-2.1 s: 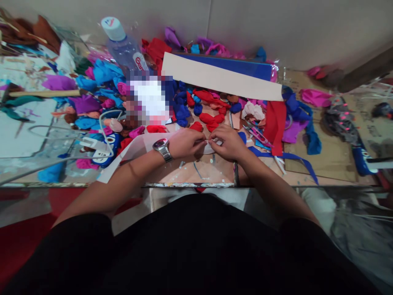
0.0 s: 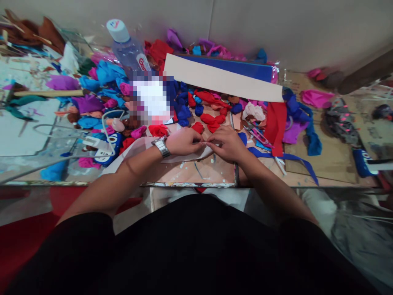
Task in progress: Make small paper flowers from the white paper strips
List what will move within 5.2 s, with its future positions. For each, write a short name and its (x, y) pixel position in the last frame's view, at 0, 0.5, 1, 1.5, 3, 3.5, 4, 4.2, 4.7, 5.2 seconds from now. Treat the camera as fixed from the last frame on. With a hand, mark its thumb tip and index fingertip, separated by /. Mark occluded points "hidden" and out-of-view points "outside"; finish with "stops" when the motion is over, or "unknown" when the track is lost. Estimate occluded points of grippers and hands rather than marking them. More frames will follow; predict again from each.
white crepe paper strip: (198, 156) (205, 152) (198, 157) (197, 154) (208, 147) (205, 144) (206, 150) (204, 153) (190, 159) (184, 159)
left hand: (206, 145)/(198, 149) (204, 144)/(202, 147) (205, 142)/(201, 146) (202, 141)/(201, 146) (208, 140)/(203, 141) (197, 134)/(198, 138) (205, 142)/(204, 145) (205, 142)/(204, 145) (203, 145)/(200, 148) (203, 145)/(200, 149)
right hand: (206, 144)/(206, 144) (207, 143)/(206, 142) (207, 142)/(207, 142) (208, 142)/(206, 141) (211, 139)/(211, 139) (216, 138)/(215, 138) (210, 142)/(209, 143) (208, 142)/(209, 143) (207, 142)/(208, 145) (208, 142)/(204, 143)

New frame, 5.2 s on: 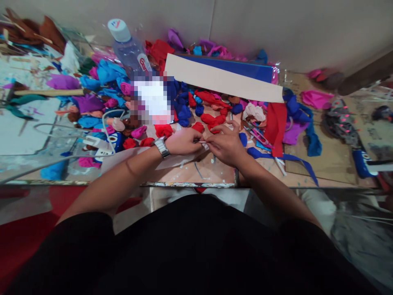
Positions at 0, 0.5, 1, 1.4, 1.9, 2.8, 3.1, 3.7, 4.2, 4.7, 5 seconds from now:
white crepe paper strip: (184, 159) (184, 158) (183, 160) (205, 151) (185, 159) (178, 158) stops

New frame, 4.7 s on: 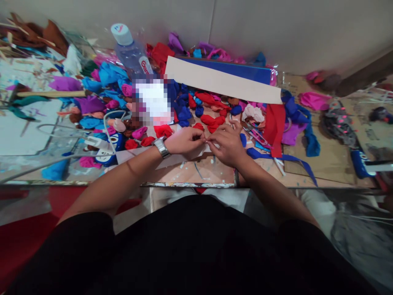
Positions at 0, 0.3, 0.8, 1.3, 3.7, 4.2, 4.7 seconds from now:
white crepe paper strip: (177, 158) (177, 161) (177, 160) (177, 160) (208, 152) stops

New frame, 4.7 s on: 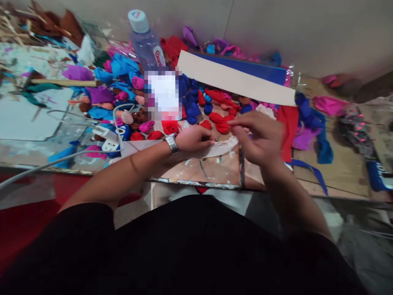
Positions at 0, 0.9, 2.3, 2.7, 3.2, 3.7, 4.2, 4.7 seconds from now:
white crepe paper strip: (212, 151) (191, 155) (191, 151) (188, 153) (207, 146) (190, 152) (190, 151) (208, 146)

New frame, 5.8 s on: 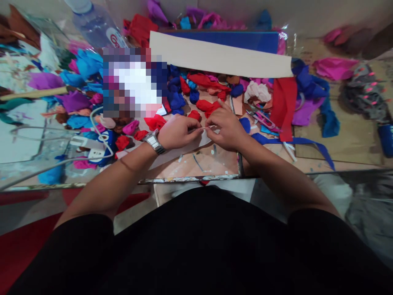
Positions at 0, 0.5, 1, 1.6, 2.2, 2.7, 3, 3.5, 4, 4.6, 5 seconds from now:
white crepe paper strip: (181, 151) (181, 150) (180, 147) (180, 147) (201, 137) (202, 134) (202, 135) (202, 137) (176, 152) (181, 148) (181, 149)
right hand: (206, 129)/(206, 130) (204, 131)/(202, 131) (203, 129)/(200, 130) (204, 130)/(201, 130) (205, 126)/(203, 126) (205, 127)/(204, 127) (206, 127)/(203, 126) (207, 129)/(205, 129) (205, 130)/(203, 130) (209, 121)/(205, 118) (203, 129)/(198, 128)

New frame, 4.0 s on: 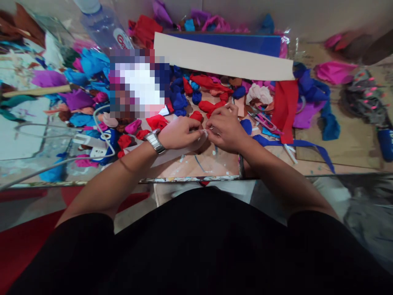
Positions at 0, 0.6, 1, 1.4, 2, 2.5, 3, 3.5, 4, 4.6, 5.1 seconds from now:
right hand: (207, 130)/(205, 131) (211, 122)/(207, 119) (205, 130)/(200, 129) (206, 130)/(201, 131) (206, 130)/(201, 131) (206, 130)/(202, 130) (205, 130)/(202, 130) (204, 132)/(200, 132) (202, 130)/(199, 130) (201, 132)/(198, 129) (200, 132)/(199, 133)

